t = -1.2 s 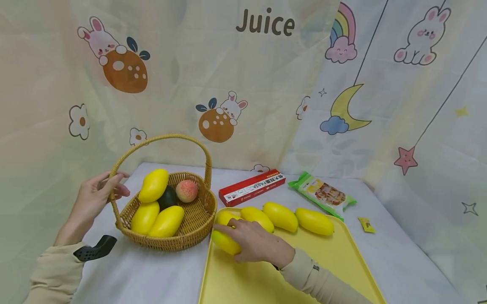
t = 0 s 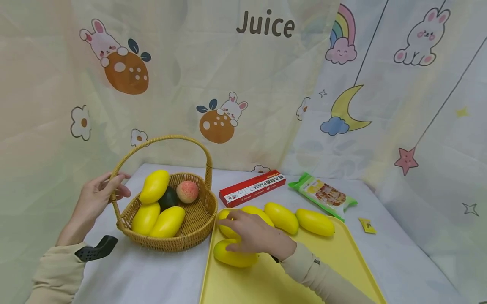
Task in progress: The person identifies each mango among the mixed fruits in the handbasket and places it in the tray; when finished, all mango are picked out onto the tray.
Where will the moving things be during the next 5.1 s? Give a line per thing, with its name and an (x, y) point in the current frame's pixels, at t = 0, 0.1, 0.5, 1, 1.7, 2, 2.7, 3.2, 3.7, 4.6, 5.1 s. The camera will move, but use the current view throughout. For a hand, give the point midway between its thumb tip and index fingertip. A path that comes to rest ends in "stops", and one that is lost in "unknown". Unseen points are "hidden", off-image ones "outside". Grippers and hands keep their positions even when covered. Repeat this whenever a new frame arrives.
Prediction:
yellow mango: (167, 223) (167, 223) (167, 223) (166, 225) (165, 226) (165, 226) (169, 227) (167, 221) (200, 221) (254, 253) (254, 256)
right hand: (222, 239) (217, 234) (187, 228) (169, 223) (166, 226) (165, 228) (167, 229) (167, 224) (200, 224) (258, 255) (257, 258)

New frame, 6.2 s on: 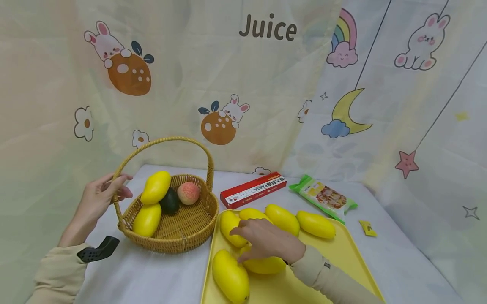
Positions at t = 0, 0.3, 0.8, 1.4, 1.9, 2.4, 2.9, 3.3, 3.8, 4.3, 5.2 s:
yellow mango: (156, 187) (156, 187) (156, 187) (155, 189) (153, 191) (152, 196) (157, 199) (190, 198) (244, 217) (287, 241) (294, 254)
right hand: (235, 250) (206, 229) (171, 202) (157, 187) (152, 194) (152, 199) (158, 200) (188, 203) (241, 223) (285, 245) (298, 261)

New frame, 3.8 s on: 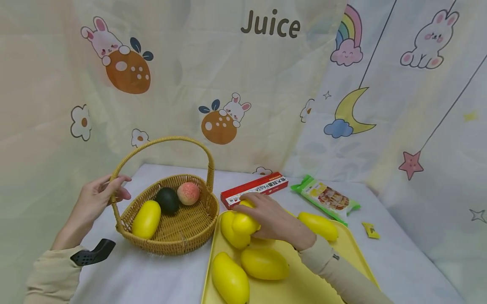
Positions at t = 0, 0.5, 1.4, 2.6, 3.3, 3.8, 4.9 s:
yellow mango: (246, 220) (290, 245) (297, 258) (305, 262) stops
yellow mango: (146, 220) (146, 220) (146, 220) (146, 220) (147, 221) (146, 224) (153, 231)
right hand: (242, 226) (287, 248) (300, 264) (201, 226) (152, 216) (147, 223) (155, 233)

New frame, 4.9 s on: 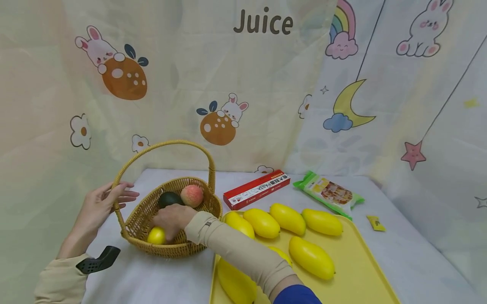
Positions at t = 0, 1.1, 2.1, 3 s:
yellow mango: (157, 235) (195, 207) (323, 232) (332, 246)
right hand: (160, 237) (198, 210) (324, 237) (331, 252)

